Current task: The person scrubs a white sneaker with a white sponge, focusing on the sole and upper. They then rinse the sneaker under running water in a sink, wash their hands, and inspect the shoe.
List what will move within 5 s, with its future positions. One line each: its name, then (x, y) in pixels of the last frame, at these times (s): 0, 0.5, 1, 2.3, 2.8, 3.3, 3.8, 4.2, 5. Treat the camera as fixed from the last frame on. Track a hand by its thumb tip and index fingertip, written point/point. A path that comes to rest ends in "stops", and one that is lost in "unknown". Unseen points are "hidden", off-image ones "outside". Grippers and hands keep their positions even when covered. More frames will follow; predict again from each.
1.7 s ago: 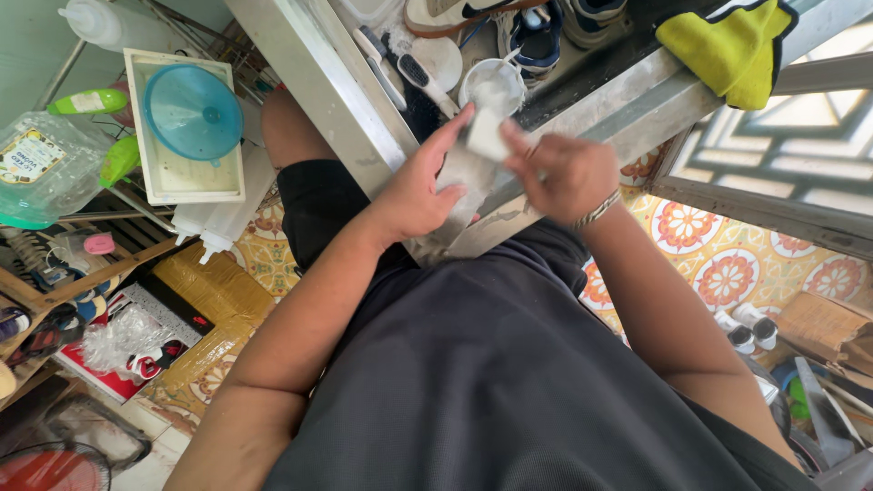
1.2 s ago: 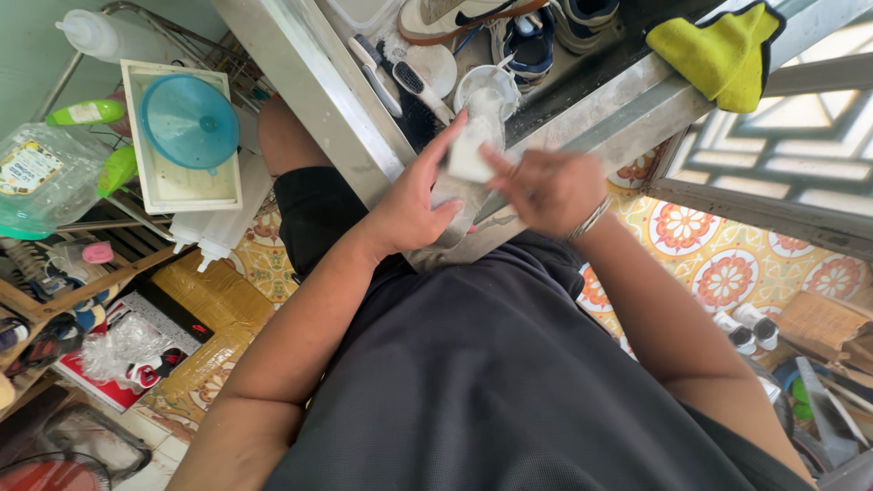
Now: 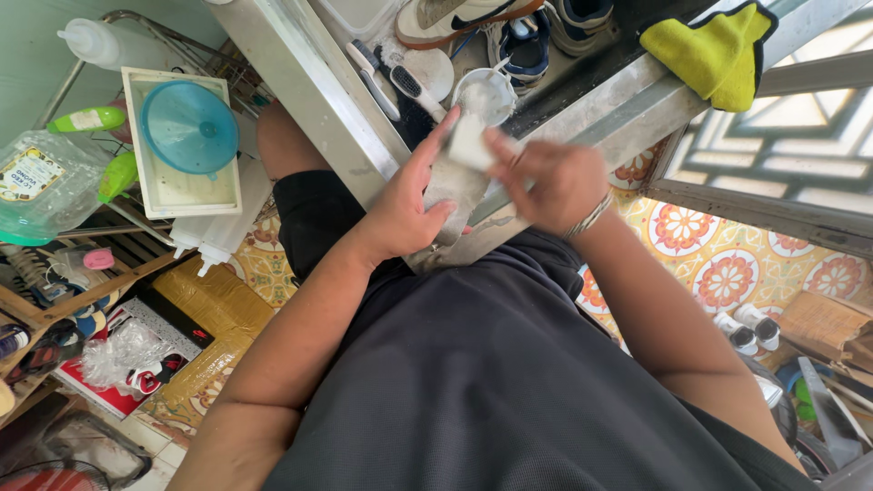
grey insole with teal underside: (456, 181) (459, 176) (457, 179) (405, 147) (429, 146) (448, 146) (451, 133) (468, 152) (430, 146)
white scrubbing brush: (472, 143) (487, 121) (484, 130) hidden (527, 107) (526, 118) (585, 78) (518, 86) (451, 137)
left hand: (451, 209)/(458, 112) (448, 213)/(457, 120) (445, 219)/(452, 128) (393, 136)/(381, 83) (429, 134)/(423, 108) (415, 112)/(403, 90) (431, 165)/(381, 124) (476, 141)/(468, 138) (428, 157)/(430, 137)
right hand: (490, 180)/(479, 143) (494, 164)/(489, 124) (497, 164)/(491, 126) (491, 105)/(491, 98) (532, 145)/(519, 129) (477, 172)/(499, 155) (507, 133)/(537, 106) (493, 131)/(502, 92) (466, 181)/(462, 133)

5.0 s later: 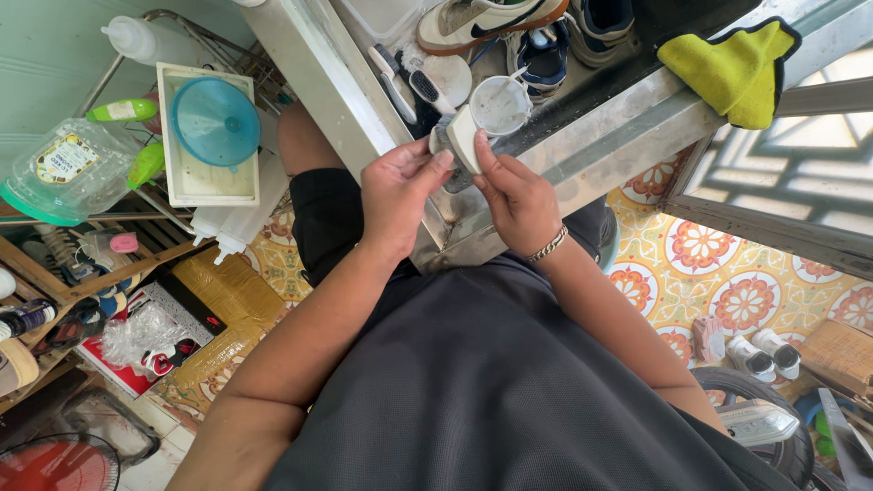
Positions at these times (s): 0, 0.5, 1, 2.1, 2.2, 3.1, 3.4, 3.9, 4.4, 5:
grey insole with teal underside: (445, 147) (435, 149) (443, 160) (433, 154) (436, 153) (477, 53) outside outside outside outside
white scrubbing brush: (465, 139) (487, 135) (468, 150) (447, 168) (464, 155) hidden hidden hidden hidden hidden
left hand: (442, 157)/(445, 138) (419, 150)/(418, 136) (435, 175)/(436, 136) (436, 170)/(419, 101) (434, 171)/(418, 105) outside outside outside outside outside
right hand: (477, 182)/(476, 135) (489, 177)/(497, 125) (481, 184)/(479, 144) (474, 199)/(469, 162) (481, 183)/(476, 143) (497, 59)/(480, 68) (504, 3)/outside outside outside outside

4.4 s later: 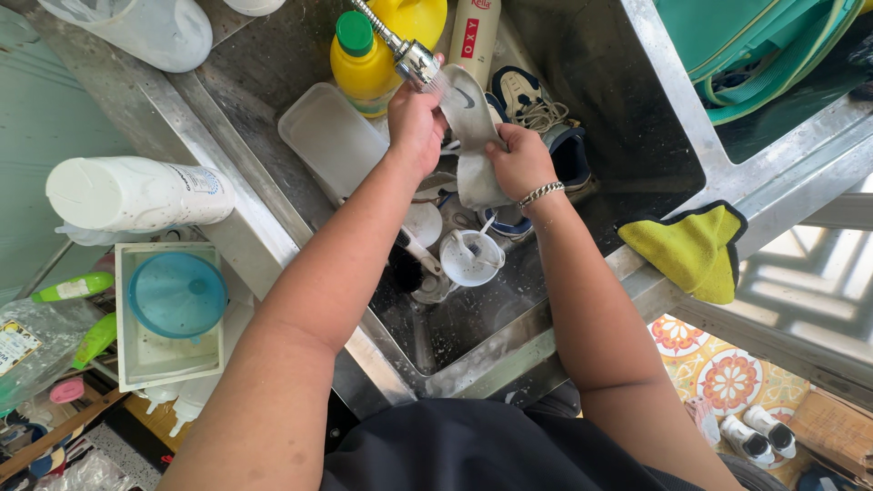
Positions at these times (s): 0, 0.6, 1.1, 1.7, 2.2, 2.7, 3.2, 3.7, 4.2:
grey insole with teal underside: (473, 132) (473, 132) (465, 110) (501, 94) (455, 102) (455, 111) (453, 110) (458, 89) (464, 93)
left hand: (440, 83)/(438, 55) (437, 89)/(430, 57) (451, 80)/(456, 81) (469, 85)/(473, 110) (424, 96)/(448, 92) (414, 95)/(428, 101) (433, 99)/(457, 101) (421, 95)/(456, 94) (432, 95)/(453, 95)
right hand: (487, 145)/(480, 134) (482, 143)/(476, 127) (477, 102)/(470, 68) (547, 57)/(544, 46) (436, 108)/(451, 76) (456, 87)/(448, 67) (453, 84)/(444, 96) (444, 98)/(448, 71) (459, 94)/(456, 79)

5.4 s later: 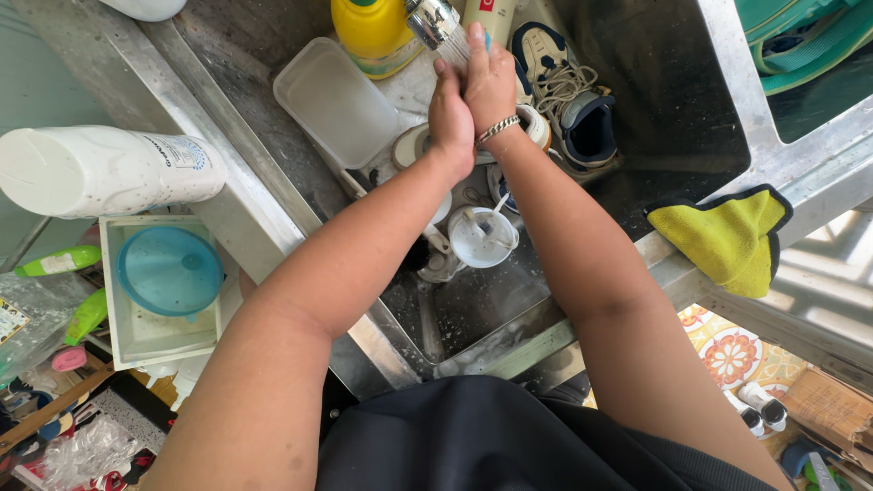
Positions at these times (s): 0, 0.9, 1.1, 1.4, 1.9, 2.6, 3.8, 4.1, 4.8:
grey insole with teal underside: (486, 41) (485, 57) (491, 49) (520, 82) (514, 82) (616, 91) (679, 94) (572, 143) hidden
white sneaker with gum sole: (531, 127) (531, 127) (531, 127) (531, 127) (531, 127) (522, 156) (565, 101) (566, 100) (525, 56)
left hand: (439, 63)/(478, 67) (458, 65)/(484, 69) (455, 49)/(500, 56) (494, 52)/(513, 33) (408, 44)/(445, 27) (483, 182)/(488, 149) (543, 126)/(540, 121) (540, 76)/(545, 71) (537, 83)/(536, 82)
right hand: (475, 34)/(465, 62) (488, 37)/(470, 66) (487, 54)/(497, 15) (516, 107)/(522, 62) (586, 99)/(619, 65) (627, 87)/(672, 41) (625, 134)/(671, 107) (570, 165)/(572, 144) (518, 102)/(517, 97)

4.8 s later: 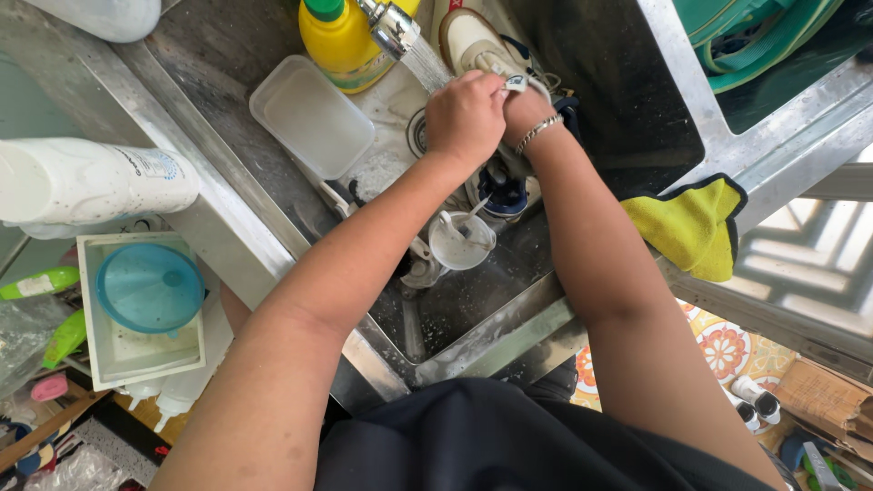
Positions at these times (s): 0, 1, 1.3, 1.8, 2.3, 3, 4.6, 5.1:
white sneaker with gum sole: (486, 61) (492, 107) (507, 116) (471, 131) (481, 118) (522, 101) (494, 199) (483, 270)
left hand: (502, 87)/(501, 86) (470, 121)/(486, 77) (454, 116)/(484, 84) (452, 114)/(428, 103) (448, 107)/(435, 84) (480, 128)/(476, 98) (456, 219)/(467, 208) (401, 262)/(384, 271)
right hand: (491, 107)/(491, 103) (497, 93)/(522, 101) (535, 55)/(492, 89) (466, 117)/(467, 111) (480, 102)/(490, 90) (535, 66)/(562, 52) (528, 112)/(539, 113) (486, 250)/(480, 235)

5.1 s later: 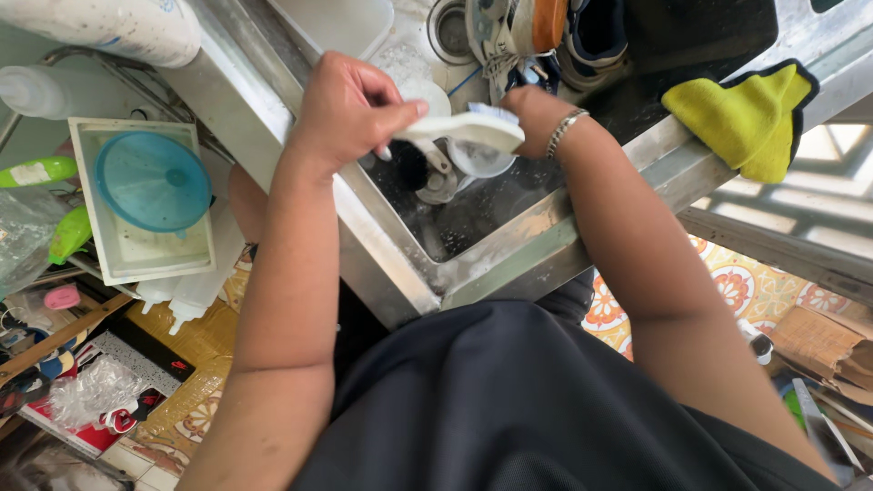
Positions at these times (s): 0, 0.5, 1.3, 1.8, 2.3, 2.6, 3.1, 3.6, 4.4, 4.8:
white scrubbing brush: (464, 128) (449, 90) (423, 26) stops
off-white shoelaces: hidden hidden (552, 96) (521, 74) (665, 35) (516, 56) (516, 52) hidden hidden hidden
left hand: (418, 107)/(398, 121) (407, 74)/(393, 76) (492, 24)/(541, 58) (500, 31)/(543, 26) (482, 13)/(480, 71) outside/(503, 14) (486, 25)/(496, 27) (504, 20)/(536, 0) (471, 19)/(520, 3) (478, 26)/(529, 13)
right hand: (499, 140)/(493, 125) (477, 168)/(468, 157) (614, 38)/(583, 55) (498, 62)/(502, 30) outside (470, 107)/(484, 77) outside (491, 9)/outside (475, 42)/outside (480, 56)/outside

